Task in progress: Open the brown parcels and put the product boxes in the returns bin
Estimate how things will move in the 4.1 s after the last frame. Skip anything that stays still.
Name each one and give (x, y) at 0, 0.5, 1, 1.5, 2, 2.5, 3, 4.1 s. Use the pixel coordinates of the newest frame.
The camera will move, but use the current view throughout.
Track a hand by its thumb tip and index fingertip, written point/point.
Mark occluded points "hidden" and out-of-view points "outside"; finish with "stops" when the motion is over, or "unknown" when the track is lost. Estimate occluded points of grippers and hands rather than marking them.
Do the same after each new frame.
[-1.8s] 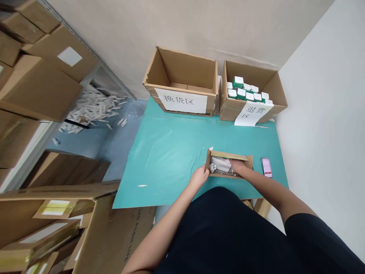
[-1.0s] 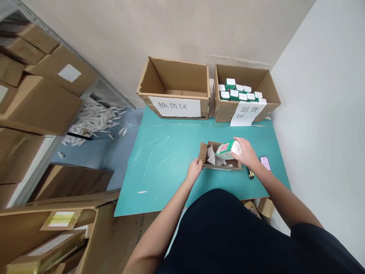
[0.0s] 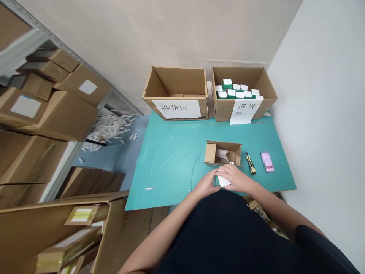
green and white product box: (222, 180) (221, 174) (221, 172) stops
left hand: (218, 187)/(221, 170) (219, 181)/(217, 168) (218, 180)/(218, 168) (220, 176)/(216, 164) (221, 179)/(219, 164) (219, 179)/(217, 166) (218, 179)/(216, 165) (220, 174)/(216, 165)
right hand: (225, 183)/(213, 175) (220, 180)/(220, 167) (220, 178)/(224, 166) (220, 175)/(222, 159) (224, 179)/(219, 167) (224, 177)/(217, 170) (223, 176)/(217, 170) (225, 162)/(222, 164)

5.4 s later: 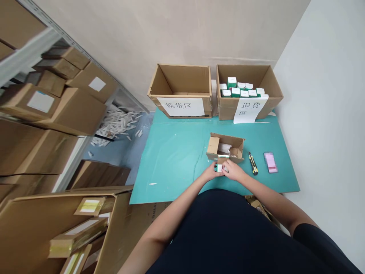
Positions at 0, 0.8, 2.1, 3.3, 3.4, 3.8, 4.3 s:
pink bottle: hidden (223, 169) (220, 168) (225, 163) (226, 161) (233, 159) (234, 161)
left hand: (224, 174)/(220, 164) (218, 168)/(220, 163) (218, 162)/(219, 165) (216, 160)/(217, 163) (215, 160)/(217, 163) (216, 166)/(217, 161) (212, 158)/(225, 160)
right hand: (223, 170)/(223, 169) (228, 168)/(223, 164) (222, 169)/(219, 167) (231, 166)/(225, 153) (234, 163)/(228, 149) (245, 159)/(241, 144) (251, 161)/(242, 142)

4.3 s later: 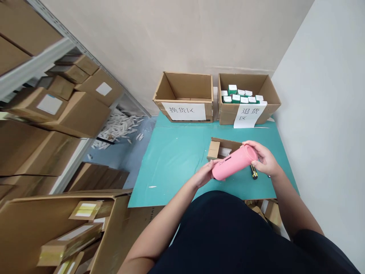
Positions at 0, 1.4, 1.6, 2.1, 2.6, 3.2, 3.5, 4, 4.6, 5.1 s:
pink bottle: (234, 163) (232, 157) (232, 156) (231, 157) (230, 156) (228, 157) (228, 156) (221, 161) (224, 162) (235, 170)
left hand: (213, 160)/(226, 163) (216, 168)/(232, 166) (217, 168)/(228, 162) (214, 168)/(230, 165) (216, 172)/(226, 162) (213, 166)/(228, 167) (222, 176)/(220, 160) (207, 168)/(224, 171) (210, 171)/(220, 165) (214, 174)/(213, 167)
right hand: (250, 161)/(242, 144) (246, 146)/(235, 141) (242, 147)/(236, 141) (242, 149)/(234, 143) (243, 151)/(235, 145) (239, 153)/(231, 145) (230, 152)/(231, 143) (234, 150)/(228, 143) (229, 157)/(229, 141) (237, 174)/(238, 156)

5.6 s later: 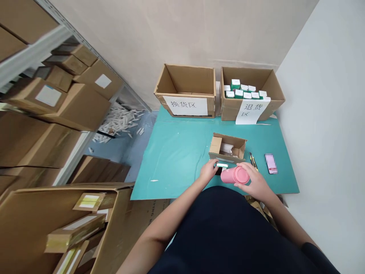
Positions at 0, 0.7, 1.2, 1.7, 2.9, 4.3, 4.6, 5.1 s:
pink bottle: (235, 176) (227, 170) (228, 171) (228, 171) (224, 172) hidden hidden hidden
left hand: (217, 166)/(220, 162) (218, 163)/(219, 165) (219, 163)/(220, 165) (218, 163)/(219, 166) (218, 164)/(219, 167) (219, 166)/(220, 164) (216, 167)/(220, 164) (220, 177)/(223, 170)
right hand: (236, 183)/(235, 166) (230, 177)/(231, 162) (232, 177)/(233, 162) (232, 179)/(231, 163) (226, 176)/(226, 162) (225, 176)/(222, 172) (229, 168)/(228, 162) (225, 175)/(222, 171)

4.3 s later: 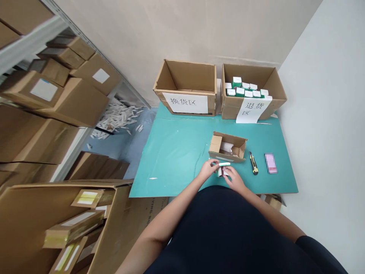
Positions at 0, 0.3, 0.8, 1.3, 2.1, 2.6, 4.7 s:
green and white product box: (224, 170) (222, 170) (222, 170) (222, 170) (221, 172) (220, 171) (256, 88)
left hand: (219, 165)/(220, 163) (215, 166)/(219, 163) (220, 176)/(222, 169) (219, 177)/(221, 172) (219, 180)/(218, 164) (218, 178)/(217, 162) unknown
right hand: (224, 175)/(221, 171) (229, 167)/(228, 161) (224, 174)/(221, 170) (225, 175)/(223, 172) (221, 180)/(223, 164) (221, 179)/(223, 161) (256, 90)/(256, 87)

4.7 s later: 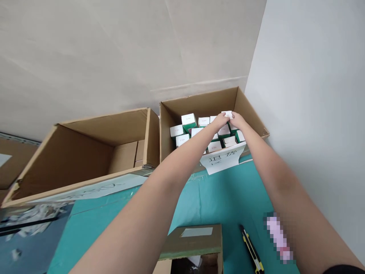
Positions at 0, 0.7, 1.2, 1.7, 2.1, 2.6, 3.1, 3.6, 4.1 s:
small brown cardboard parcel: (191, 254) (191, 254) (198, 260) outside outside outside outside outside hidden
right hand: (227, 122)/(227, 116) (252, 205)/(245, 193) outside/(222, 251) outside unknown

